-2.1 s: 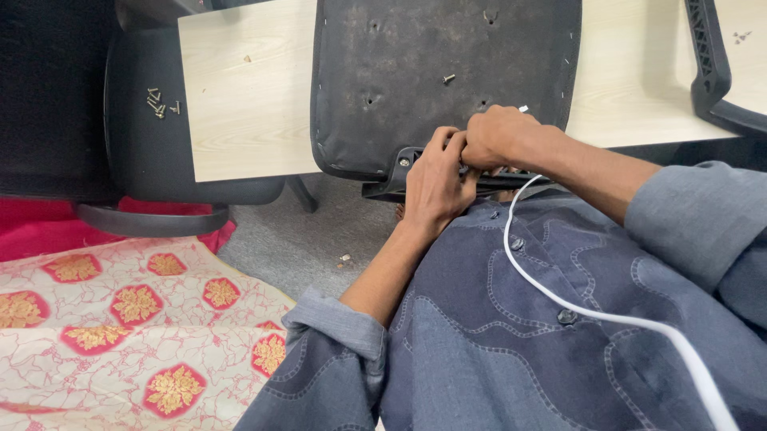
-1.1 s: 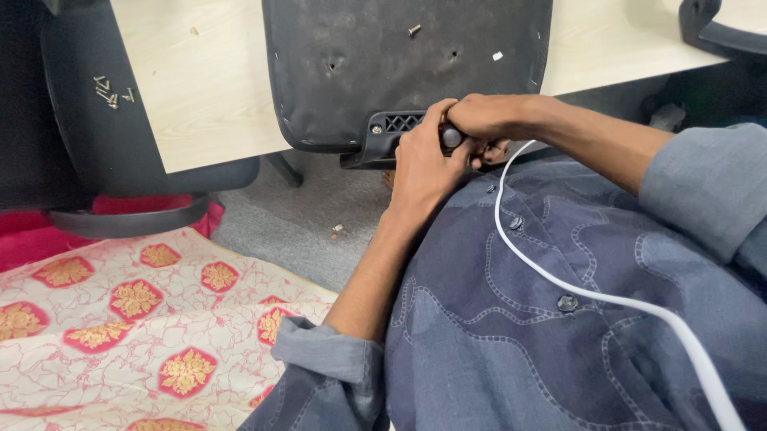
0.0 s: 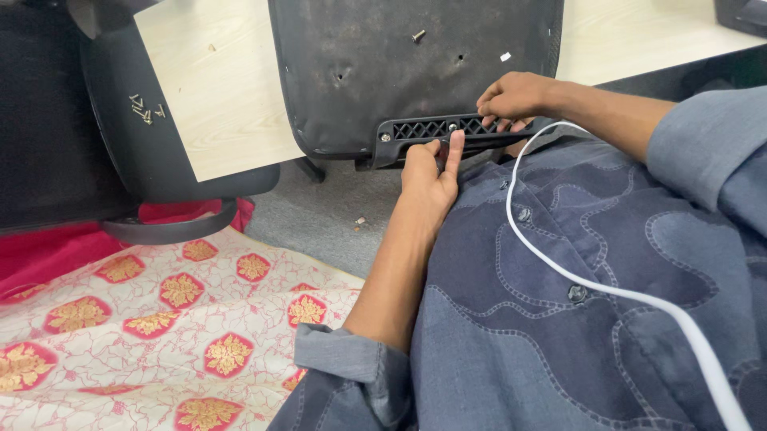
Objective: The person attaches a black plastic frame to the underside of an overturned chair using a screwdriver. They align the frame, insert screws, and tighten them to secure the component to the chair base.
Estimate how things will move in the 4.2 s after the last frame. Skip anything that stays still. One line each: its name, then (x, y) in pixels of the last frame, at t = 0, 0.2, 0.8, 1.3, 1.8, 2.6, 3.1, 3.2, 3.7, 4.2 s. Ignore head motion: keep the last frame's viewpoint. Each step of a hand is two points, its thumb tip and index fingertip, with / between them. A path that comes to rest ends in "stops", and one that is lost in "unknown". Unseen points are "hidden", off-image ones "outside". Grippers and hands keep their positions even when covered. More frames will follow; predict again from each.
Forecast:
red and black handled screwdriver: (442, 153) hidden hidden hidden hidden hidden (432, 132) hidden hidden hidden
left hand: (437, 140)/(444, 138) (454, 135)/(461, 137) (461, 160)/(452, 148) (436, 141)/(432, 126) (414, 133)/(422, 135) (447, 154)/(453, 137) (448, 104)/(451, 133) (439, 110)/(444, 130) (466, 163)/(466, 145) (468, 153)/(472, 149)
right hand: (484, 110)/(480, 109) (484, 111)/(480, 110) (488, 114)/(485, 111) (493, 110)/(489, 107) (493, 109)/(490, 102) (503, 104)/(496, 100) (505, 102)/(499, 99) (506, 102)/(499, 100) (501, 105)/(494, 101) (494, 105)/(487, 101)

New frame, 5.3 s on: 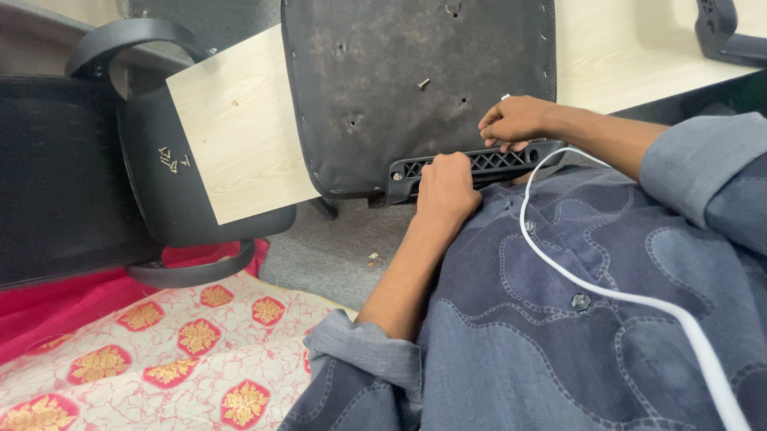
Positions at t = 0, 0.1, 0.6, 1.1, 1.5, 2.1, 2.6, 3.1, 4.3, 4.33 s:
left hand: (470, 189)/(463, 175) (463, 186)/(466, 178) (467, 167)/(449, 163) (459, 170)/(458, 158) (467, 182)/(461, 159) (456, 162)/(448, 156) (462, 179)/(459, 157) (452, 158)/(456, 164) (468, 172)/(452, 167) (468, 165)/(453, 164)
right hand: (490, 132)/(484, 129) (489, 133)/(483, 129) (496, 138)/(492, 143) (489, 139)/(487, 140) (487, 139)/(488, 139) (488, 145)/(489, 149) stops

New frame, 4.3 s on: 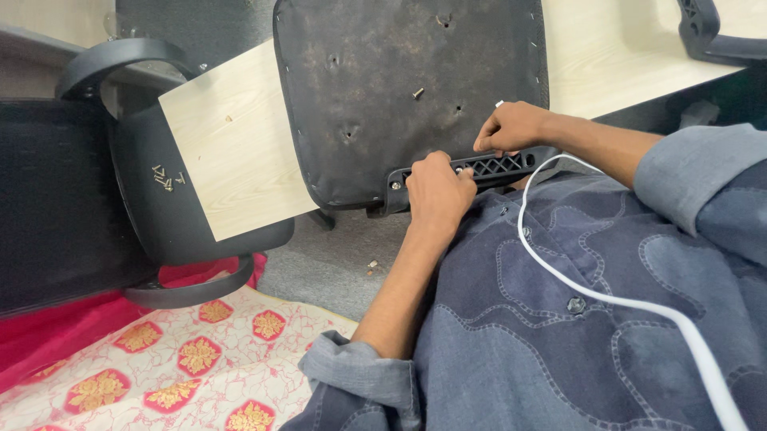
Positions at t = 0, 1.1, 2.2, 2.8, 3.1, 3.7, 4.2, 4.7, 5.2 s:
red and black handled screwdriver: hidden (466, 146) (447, 176) (443, 177) (441, 178) (446, 185) (442, 181) (437, 178) (433, 174)
left hand: (462, 172)/(447, 170) (481, 135)/(473, 146) (452, 186)/(448, 187) (470, 186)/(471, 183) (461, 164)/(448, 167) (440, 177)/(446, 178) (453, 177)/(445, 174) (458, 169)/(459, 159) (444, 151)/(436, 164)
right hand: (480, 148)/(483, 150) (486, 146)/(484, 148) (483, 137)/(477, 140) (492, 137)/(488, 139) (494, 134)/(490, 136) (493, 139)/(490, 140) (486, 144)/(483, 143) (466, 175)/(453, 163) (456, 170)/(446, 159)

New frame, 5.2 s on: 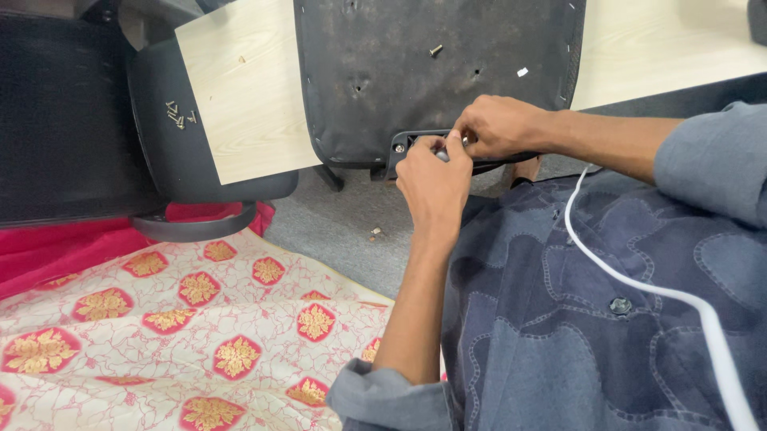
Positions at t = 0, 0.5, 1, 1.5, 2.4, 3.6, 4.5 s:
red and black handled screwdriver: (441, 152) (451, 163) (455, 160) (455, 143) (448, 153) (449, 144) (443, 149)
left hand: (453, 129)/(445, 142) (463, 161)/(447, 169) (458, 169)/(445, 162) (465, 141)/(449, 131) (456, 150)/(443, 146) (453, 149)/(444, 135) (446, 159)/(437, 135)
right hand: (466, 150)/(458, 138) (465, 169)/(448, 157) (464, 167)/(446, 153) (467, 151)/(463, 137) (461, 162)/(454, 146) (460, 156)/(431, 139) (454, 162)/(442, 143)

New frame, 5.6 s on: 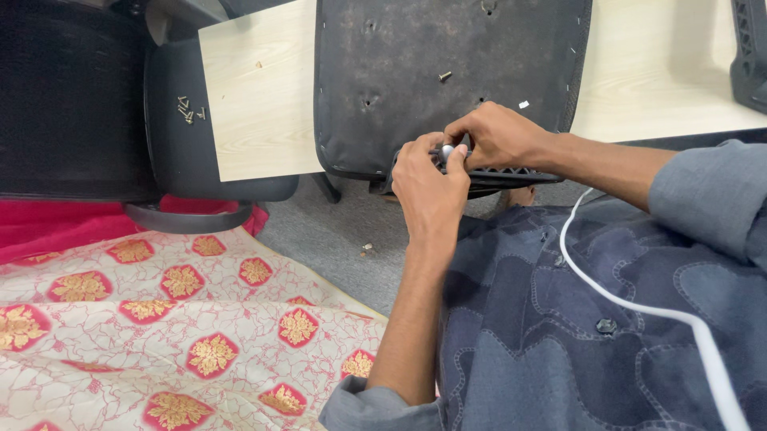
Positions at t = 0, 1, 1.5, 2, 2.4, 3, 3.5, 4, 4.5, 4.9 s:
red and black handled screwdriver: (448, 151) (447, 152) (456, 150) (451, 152) (453, 156) (512, 77) (498, 116) (467, 158) (451, 166) (507, 141)
left hand: (459, 148)/(443, 141) (453, 154)/(443, 139) (469, 152)/(453, 139) (463, 155)/(447, 132) (461, 160)/(461, 140) (462, 178)/(452, 155) (487, 168)/(469, 147) (443, 148)/(459, 151) (434, 137)/(434, 147) (527, 94)/(515, 108)
right hand: (467, 162)/(454, 148) (458, 164)/(447, 151) (463, 158)/(459, 143) (466, 163)/(441, 145) (462, 167)/(445, 154) (485, 77)/(505, 92) (482, 134)/(486, 111) (469, 174)/(444, 148) (531, 135)/(525, 128) (676, 78)/(665, 79)

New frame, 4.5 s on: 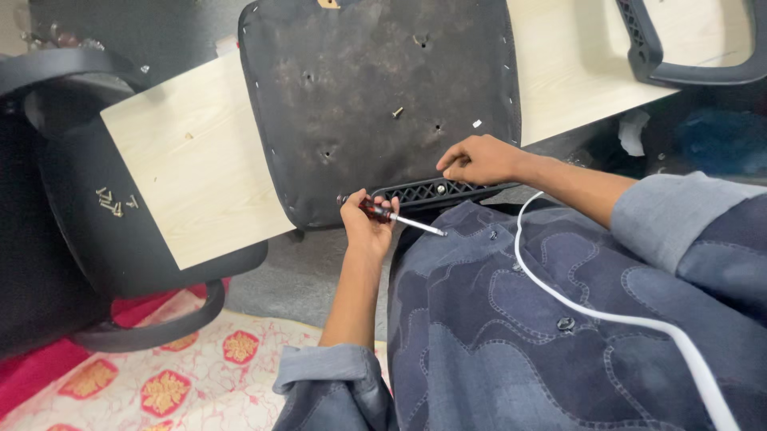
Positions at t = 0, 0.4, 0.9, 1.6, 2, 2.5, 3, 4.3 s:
red and black handled screwdriver: (386, 214) (430, 181) (480, 115) (501, 69) (504, 68) (502, 63) (495, 72) (378, 179)
black plastic loop armrest frame: (689, 42) (689, 42) (689, 42) (576, 2) (582, 14) outside (604, 3) (390, 85)
left hand: (362, 191)/(366, 201) (436, 136)/(430, 150) (506, 84)/(494, 91) (526, 59)/(514, 75) (525, 66)/(517, 79) (525, 64)/(515, 74) (526, 58)/(514, 71) (372, 138)/(371, 144)
right hand: (450, 175)/(443, 167) (555, 98)/(547, 97) (633, 61)/(624, 65) (620, 62)/(614, 76) (619, 78)/(615, 90) (621, 60)/(619, 70) (630, 82)/(630, 85) (488, 78)/(491, 79)

